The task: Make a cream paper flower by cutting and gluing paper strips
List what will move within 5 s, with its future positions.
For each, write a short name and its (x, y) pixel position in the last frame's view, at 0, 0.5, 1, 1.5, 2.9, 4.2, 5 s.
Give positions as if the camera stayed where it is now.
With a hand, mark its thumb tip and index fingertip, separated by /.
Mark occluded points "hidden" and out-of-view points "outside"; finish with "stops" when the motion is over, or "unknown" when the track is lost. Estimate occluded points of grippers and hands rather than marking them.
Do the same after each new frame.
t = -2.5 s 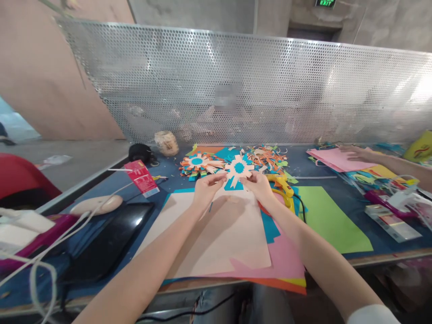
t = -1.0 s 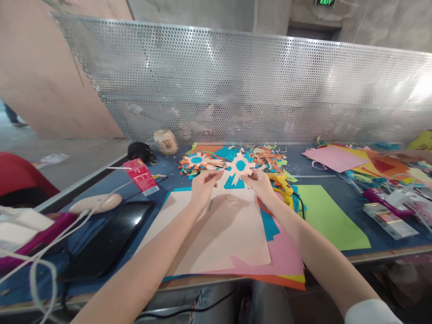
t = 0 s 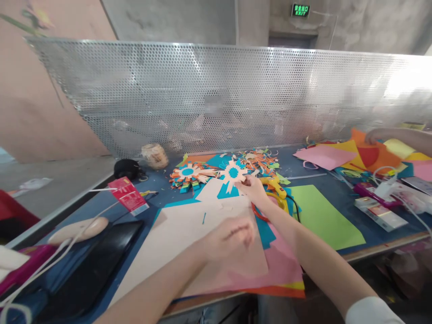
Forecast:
cream paper flower with blue center: (233, 173) (230, 178) (221, 191) (217, 192) (221, 185) (223, 188) (224, 190)
left hand: (252, 230)/(249, 250) (251, 255)/(251, 237) (243, 242)/(220, 211) (243, 244)/(223, 211) (211, 180)/(206, 171) (221, 191)/(216, 185) (218, 189)/(215, 188)
right hand: (234, 183)/(243, 185) (230, 189)/(238, 189) (223, 201)/(228, 200) (221, 201)/(228, 200) (224, 193)/(227, 191) (224, 191)/(230, 193) (227, 193)/(234, 192)

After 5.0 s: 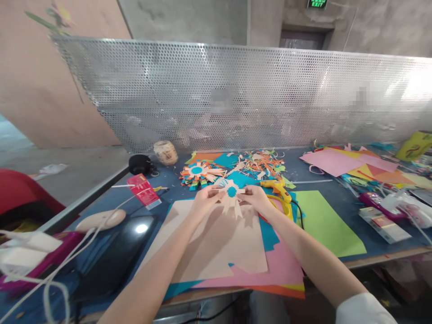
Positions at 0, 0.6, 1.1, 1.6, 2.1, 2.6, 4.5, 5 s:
cream paper flower with blue center: (232, 192) (231, 191) (232, 203) stops
pink paper sheet: (282, 268) (282, 268) (282, 268) (279, 265) (274, 265) (278, 260) (220, 211) (215, 181)
scissors with red and yellow handles: (275, 202) (275, 202) (275, 202) (275, 202) (275, 202) (275, 202) (285, 203) (277, 192)
large cream paper sheet: (213, 239) (213, 239) (213, 239) (213, 239) (201, 241) (199, 247) (204, 251) (204, 251)
left hand: (226, 191)/(223, 189) (226, 193)/(222, 189) (226, 202)/(224, 192) (226, 198)/(224, 191) (260, 253)/(260, 254) (272, 257)/(274, 257) (190, 174)/(192, 175) (173, 175)/(173, 179)
right hand: (235, 196)/(241, 195) (244, 191)/(245, 190) (295, 274)/(281, 246) (291, 258)/(282, 247) (283, 235)/(283, 229) (285, 293)/(278, 266) (293, 204)/(294, 201) (261, 196)/(270, 196)

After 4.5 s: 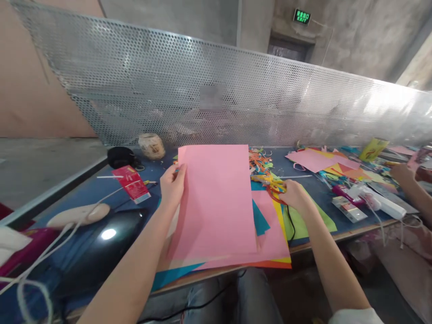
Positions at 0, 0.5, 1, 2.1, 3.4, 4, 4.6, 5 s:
pink paper sheet: (215, 202) (208, 174) hidden (191, 132) (202, 153) (198, 159) stops
scissors with red and yellow handles: (275, 192) (270, 180) (260, 177) (254, 191) (252, 196) (249, 194) (251, 189) (252, 189)
left hand: (185, 166)/(187, 168) (166, 167)/(166, 172) unknown
right hand: (281, 194)/(281, 192) (255, 185)/(261, 187) (246, 177)/(258, 176) (248, 195)/(251, 204) (242, 200)/(248, 208) (238, 197)/(243, 206) (243, 191)/(245, 202) (246, 190)/(245, 201)

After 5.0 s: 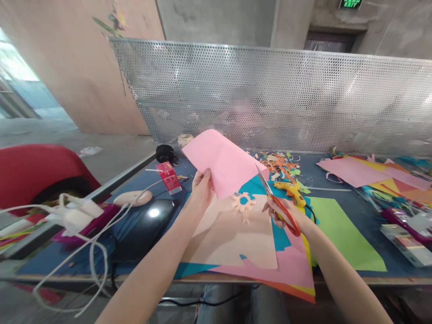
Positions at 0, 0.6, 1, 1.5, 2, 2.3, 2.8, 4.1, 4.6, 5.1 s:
pink paper sheet: (222, 162) (220, 162) (221, 163) (226, 165) (228, 166) (228, 165) (231, 167) (230, 169) (221, 144) (248, 163)
left hand: (211, 170)/(208, 168) (207, 167)/(203, 164) (208, 167)/(204, 165) (213, 169)/(210, 166) (216, 171)/(213, 167) (217, 171)/(214, 166) (219, 172)/(216, 167) (219, 173)/(216, 169) (207, 168)/(201, 162) (212, 169)/(207, 162)
right hand: (267, 199)/(265, 210) (262, 200)/(265, 212) (260, 200)/(264, 215) (262, 200)/(263, 216) (263, 198)/(261, 214) (264, 196)/(261, 213) (266, 192)/(263, 214) (268, 196)/(267, 219) (258, 210)/(263, 205) (259, 200)/(258, 213)

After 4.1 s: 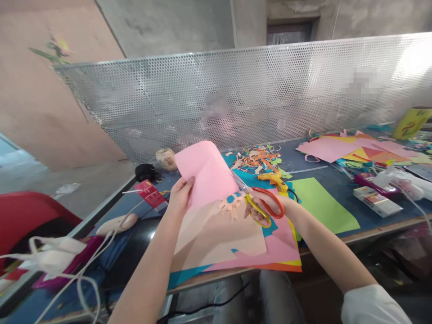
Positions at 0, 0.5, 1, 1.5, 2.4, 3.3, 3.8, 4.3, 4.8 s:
pink paper sheet: (208, 172) (191, 150) (225, 163) (221, 159) (221, 158) (225, 164) (232, 166) stops
scissors with red and yellow handles: (254, 196) (249, 194) (247, 193) (248, 193) (248, 192) (251, 190) (252, 187) stops
left hand: (197, 178)/(195, 174) (181, 176)/(175, 171) (190, 176)/(183, 171) (187, 177)/(180, 174) (187, 178)/(180, 174) (193, 178)/(187, 176) (198, 178)/(193, 177) stops
right hand: (248, 188)/(251, 210) (238, 203)/(244, 197) (238, 194)/(242, 206) (238, 191)/(240, 205) (240, 191)/(241, 206) (242, 187)/(242, 204) (244, 184)/(250, 198) stops

